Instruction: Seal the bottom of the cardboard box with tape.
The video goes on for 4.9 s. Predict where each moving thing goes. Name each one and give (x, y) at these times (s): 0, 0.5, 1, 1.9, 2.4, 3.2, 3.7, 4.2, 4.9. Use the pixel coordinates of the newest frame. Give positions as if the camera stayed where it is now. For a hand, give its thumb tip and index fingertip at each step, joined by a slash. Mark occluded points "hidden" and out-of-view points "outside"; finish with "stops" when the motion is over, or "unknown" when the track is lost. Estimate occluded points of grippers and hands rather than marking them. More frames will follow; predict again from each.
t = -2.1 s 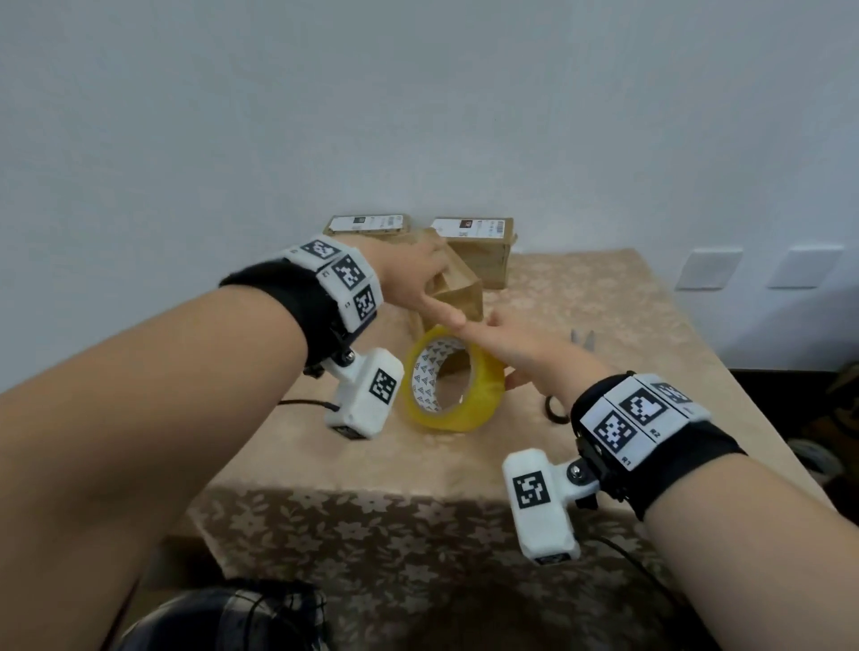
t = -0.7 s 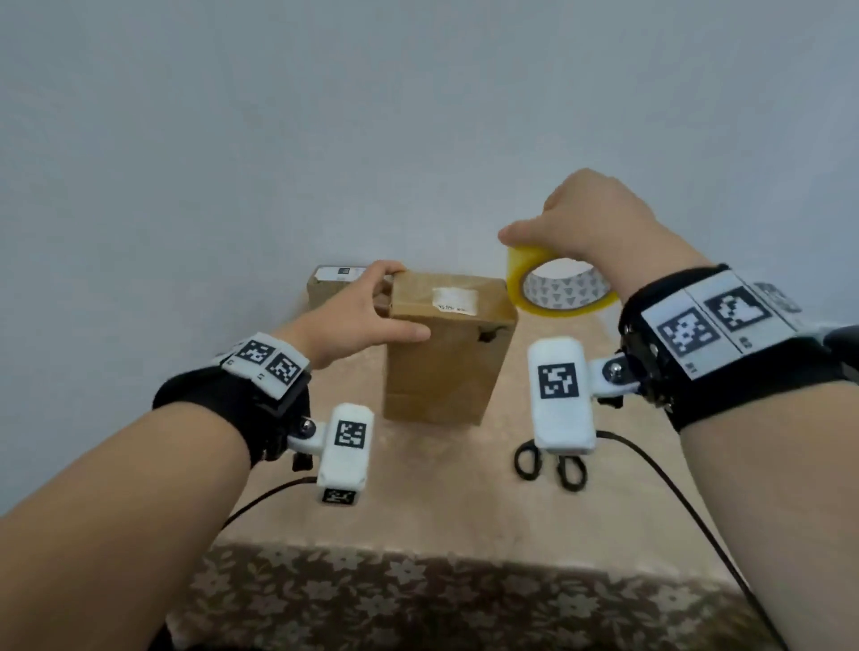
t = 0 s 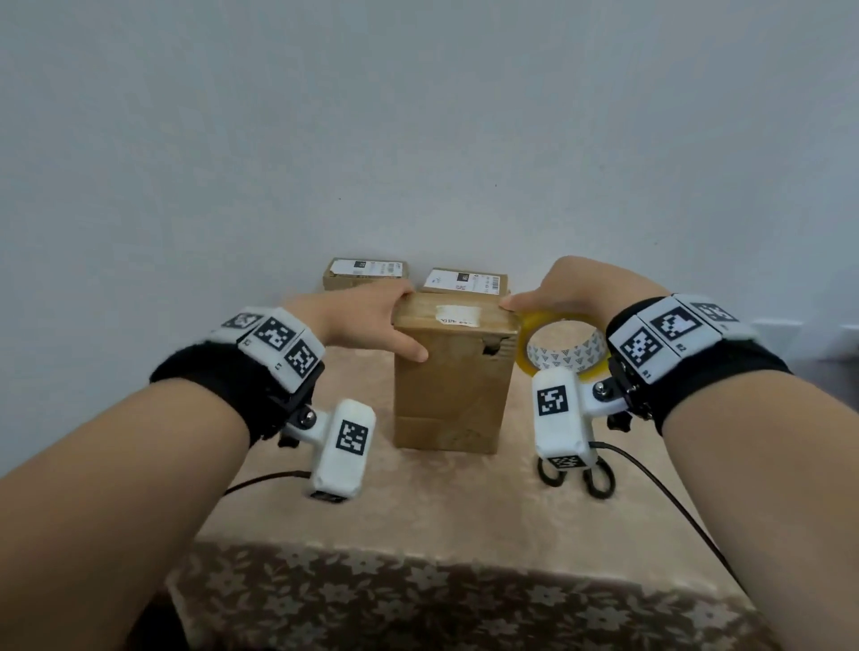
yellow tape roll: (564, 345) (530, 278) (410, 313) (490, 324) (555, 343) (564, 359) (567, 385) (569, 397) (555, 275)
larger cardboard box with 122 label: (454, 372) (456, 359) (441, 393) (444, 396) (452, 395) (450, 397) (450, 395) (468, 400) (476, 360)
left hand: (435, 355)/(422, 299) (488, 326)/(457, 273) (420, 387)/(421, 339) (466, 386)/(421, 335) (459, 400)/(417, 316) (458, 400)/(418, 317) (459, 400)/(419, 317) (529, 407)/(496, 324) (504, 332)/(469, 292)
right hand: (497, 302)/(541, 304) (559, 222)/(551, 270) (385, 259)/(420, 279) (439, 276)/(465, 282) (495, 307)/(543, 302) (494, 313)/(548, 321) (495, 341)/(549, 356) (501, 339)/(552, 359) (562, 198)/(568, 237)

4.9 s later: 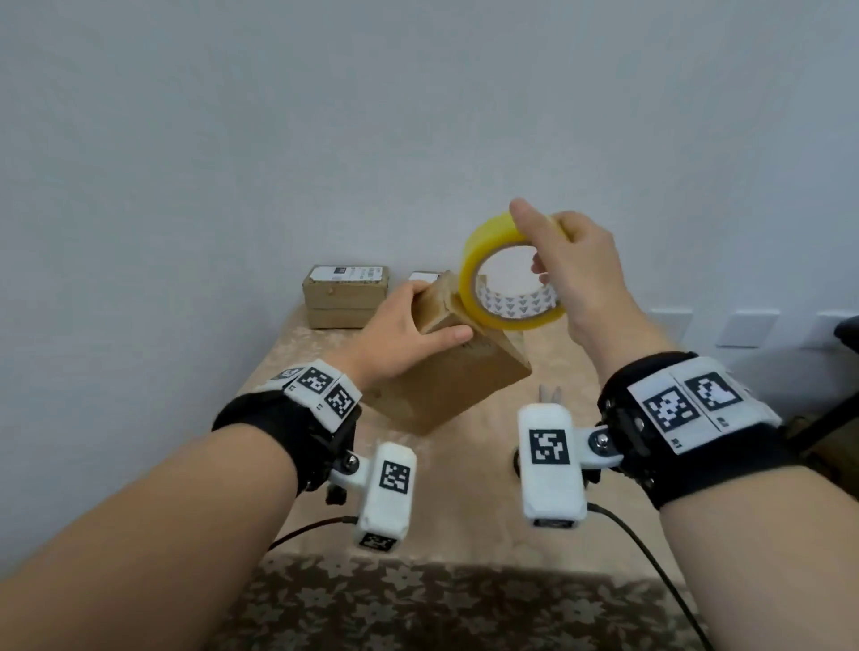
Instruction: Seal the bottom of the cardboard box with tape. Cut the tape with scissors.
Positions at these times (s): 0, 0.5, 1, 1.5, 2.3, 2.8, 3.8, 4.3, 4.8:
yellow tape roll: (514, 273) (409, 271) (386, 275) (505, 292) (522, 300) (539, 363) (488, 420) (436, 434) (391, 418)
black-handled scissors: (544, 416) (544, 416) (544, 416) (544, 416) (544, 416) (544, 416) (545, 441) (578, 343) (482, 305)
larger cardboard box with 122 label: (446, 360) (415, 377) (400, 381) (406, 376) (419, 374) (422, 381) (457, 350) (470, 342) (455, 347)
left hand: (470, 331)/(438, 293) (424, 327)/(413, 291) (409, 330)/(396, 301) (404, 330)/(386, 304) (455, 355)/(426, 298) (453, 354)/(433, 296) (489, 350)/(468, 308) (457, 377)/(451, 316) (420, 350)/(389, 369)
right hand: (514, 197)/(525, 235) (354, 208)/(403, 211) (352, 204)/(399, 234) (446, 263)/(491, 258) (461, 253)/(505, 263) (467, 315)/(521, 333) (533, 452)/(553, 389) (545, 363)/(565, 348) (460, 324)/(478, 314)

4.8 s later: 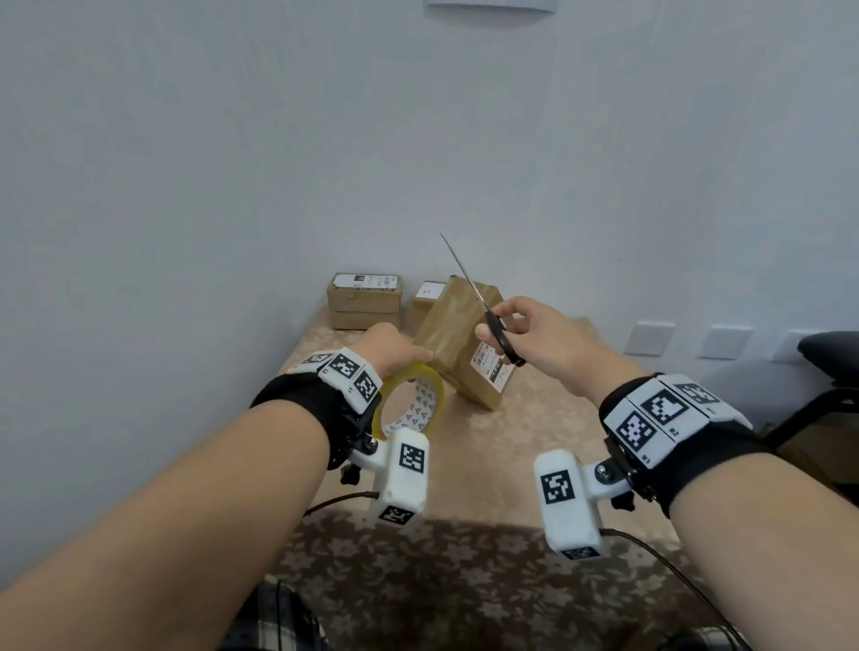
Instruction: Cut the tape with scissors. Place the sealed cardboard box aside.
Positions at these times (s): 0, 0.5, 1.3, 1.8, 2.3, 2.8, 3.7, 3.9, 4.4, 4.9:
yellow tape roll: (409, 403) (427, 377) (412, 380) (429, 370) (419, 365) (418, 368) (405, 367) (406, 366) (407, 366) (399, 383)
black-handled scissors: (489, 311) (488, 286) (446, 303) (533, 348) (523, 358) (510, 367) (484, 365) (482, 364) (475, 355) (472, 372)
larger cardboard box with 122 label: (466, 344) (479, 361) (467, 358) (473, 352) stops
left hand: (434, 348)/(408, 363) (440, 325)/(432, 326) (441, 326)/(425, 346) (442, 325)/(438, 339) (434, 323)/(426, 326) (442, 330)/(433, 337) (433, 328)/(421, 335) (435, 328)/(424, 335) (432, 327)/(422, 334) (428, 348)/(418, 352)
right hand: (470, 327)/(484, 320) (468, 305)/(473, 294) (455, 328)/(449, 301) (511, 329)/(528, 372) (507, 335)/(521, 380) (485, 350)/(507, 389) (461, 340)/(477, 387) (466, 343)/(474, 383) (452, 333)/(466, 374) (447, 372)/(469, 397)

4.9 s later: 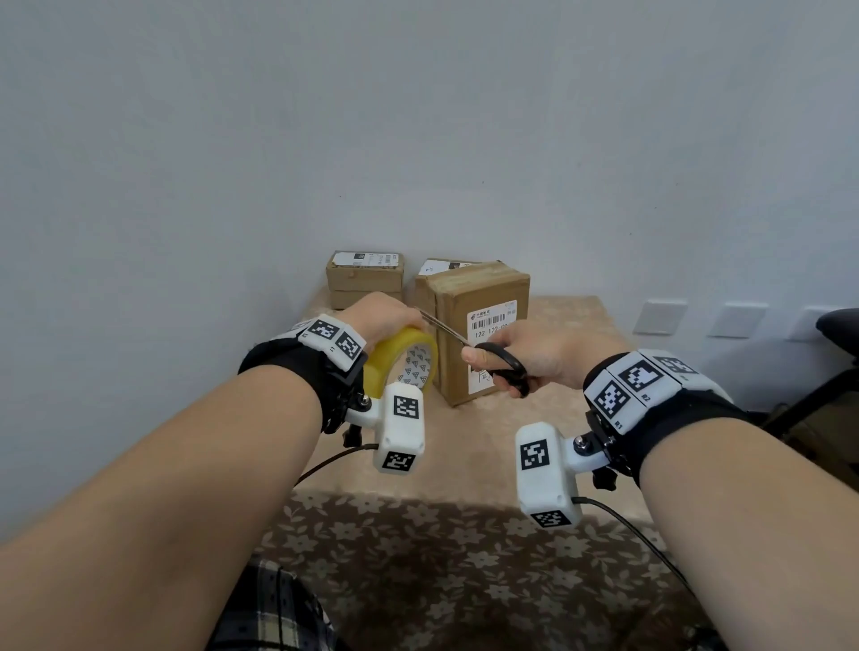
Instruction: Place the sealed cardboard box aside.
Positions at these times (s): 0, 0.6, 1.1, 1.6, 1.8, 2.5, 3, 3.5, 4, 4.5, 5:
yellow tape roll: (401, 362) (345, 351) (378, 386) (369, 390) (369, 389) (369, 395) (371, 398) (372, 395) (341, 385) (351, 378) (351, 378)
black-handled scissors: (479, 350) (425, 400) stops
left hand: (432, 326)/(422, 331) (360, 326)/(357, 331) (392, 356)/(397, 354) (398, 358)/(388, 334) (402, 364)/(394, 356) (399, 360)/(397, 359) (401, 358)/(396, 361) (405, 368)/(394, 345) (384, 369)/(365, 363) (448, 304)/(435, 284) (488, 370)/(450, 330)
right hand: (452, 350)/(476, 376) (420, 412)/(442, 408) (393, 361)/(386, 343) (398, 353)/(404, 358) (400, 352)/(410, 359) (409, 364)/(416, 358) (404, 367)/(404, 361) (406, 366)/(424, 381) (440, 320)/(454, 283) (453, 300)/(466, 290) (468, 306)/(465, 280)

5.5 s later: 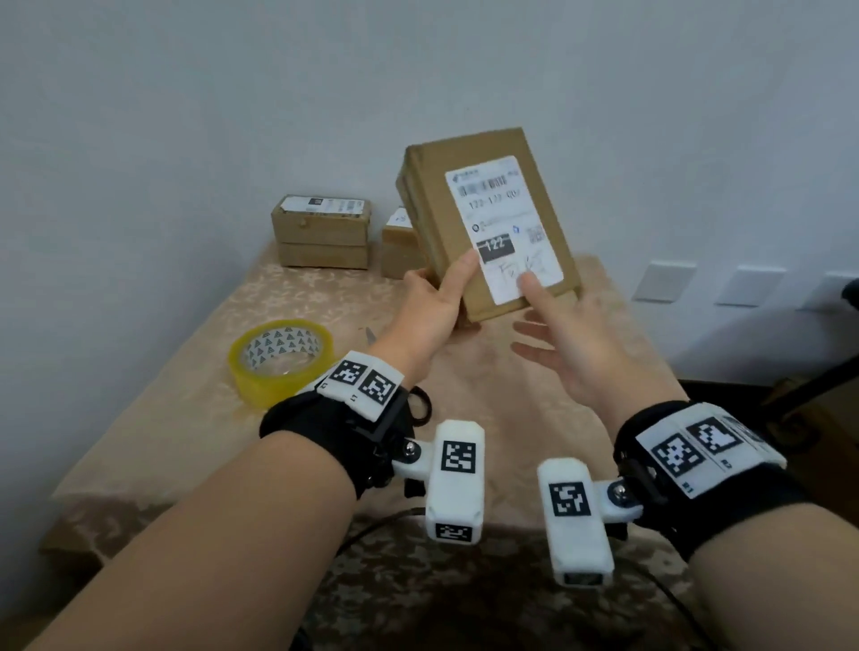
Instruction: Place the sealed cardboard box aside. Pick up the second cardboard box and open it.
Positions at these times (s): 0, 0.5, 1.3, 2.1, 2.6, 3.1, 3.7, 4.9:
larger cardboard box with 122 label: (489, 224) (551, 256) (538, 243) (546, 245) stops
smaller cardboard box with 15H label: (400, 244) (400, 244) (400, 244) (429, 251) (474, 271) (482, 307) (489, 334) (478, 337)
left hand: (479, 250)/(451, 272) (466, 256)/(447, 246) (466, 240)/(470, 235) (379, 204)/(369, 224) (427, 235)/(426, 264) (435, 298)/(422, 290) (453, 318)/(447, 312) (467, 325)/(486, 312)
right hand: (513, 277)/(547, 277) (585, 254)/(597, 253) (562, 246)/(567, 227) (451, 247)/(472, 237) (523, 247)/(536, 269) (521, 313)/(553, 270) (519, 343)/(532, 311) (514, 329)/(521, 327)

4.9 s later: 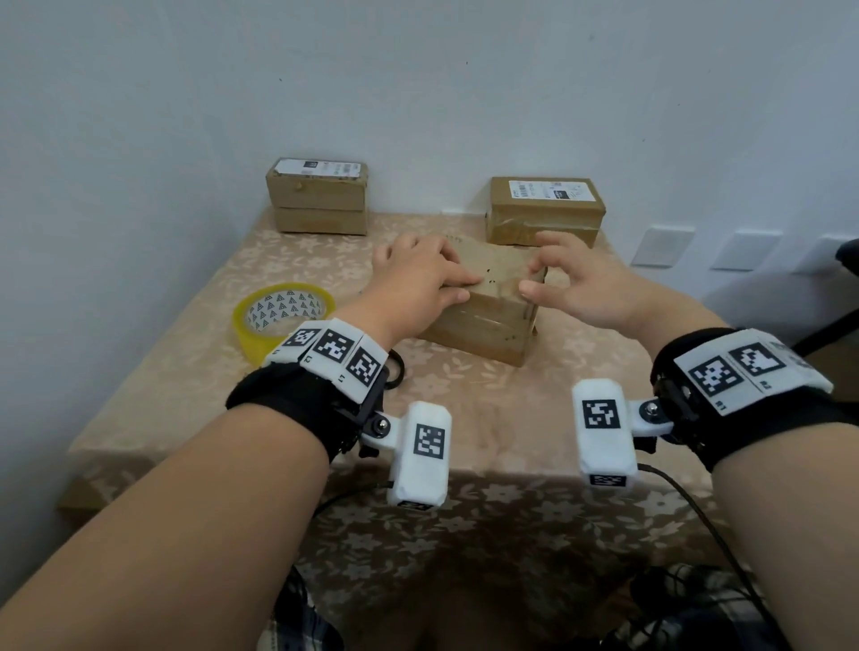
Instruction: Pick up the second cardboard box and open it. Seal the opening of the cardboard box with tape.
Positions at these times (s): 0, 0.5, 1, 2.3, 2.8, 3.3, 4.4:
yellow tape roll: (283, 319) (283, 319) (283, 319) (373, 247) (387, 278) (425, 297) (411, 296)
smaller cardboard box with 15H label: (481, 298) (470, 285) (478, 274) (485, 278) stops
left hand: (471, 284)/(488, 272) (461, 285)/(458, 257) (386, 296)/(353, 267) (404, 219)/(378, 208) (409, 219)/(385, 255) (442, 240)/(423, 275) (466, 252)/(444, 263)
right hand: (517, 288)/(523, 286) (467, 272)/(503, 268) (439, 284)/(467, 247) (435, 213)/(439, 225) (483, 223)/(504, 239) (517, 233)/(532, 248) (503, 251)/(515, 255)

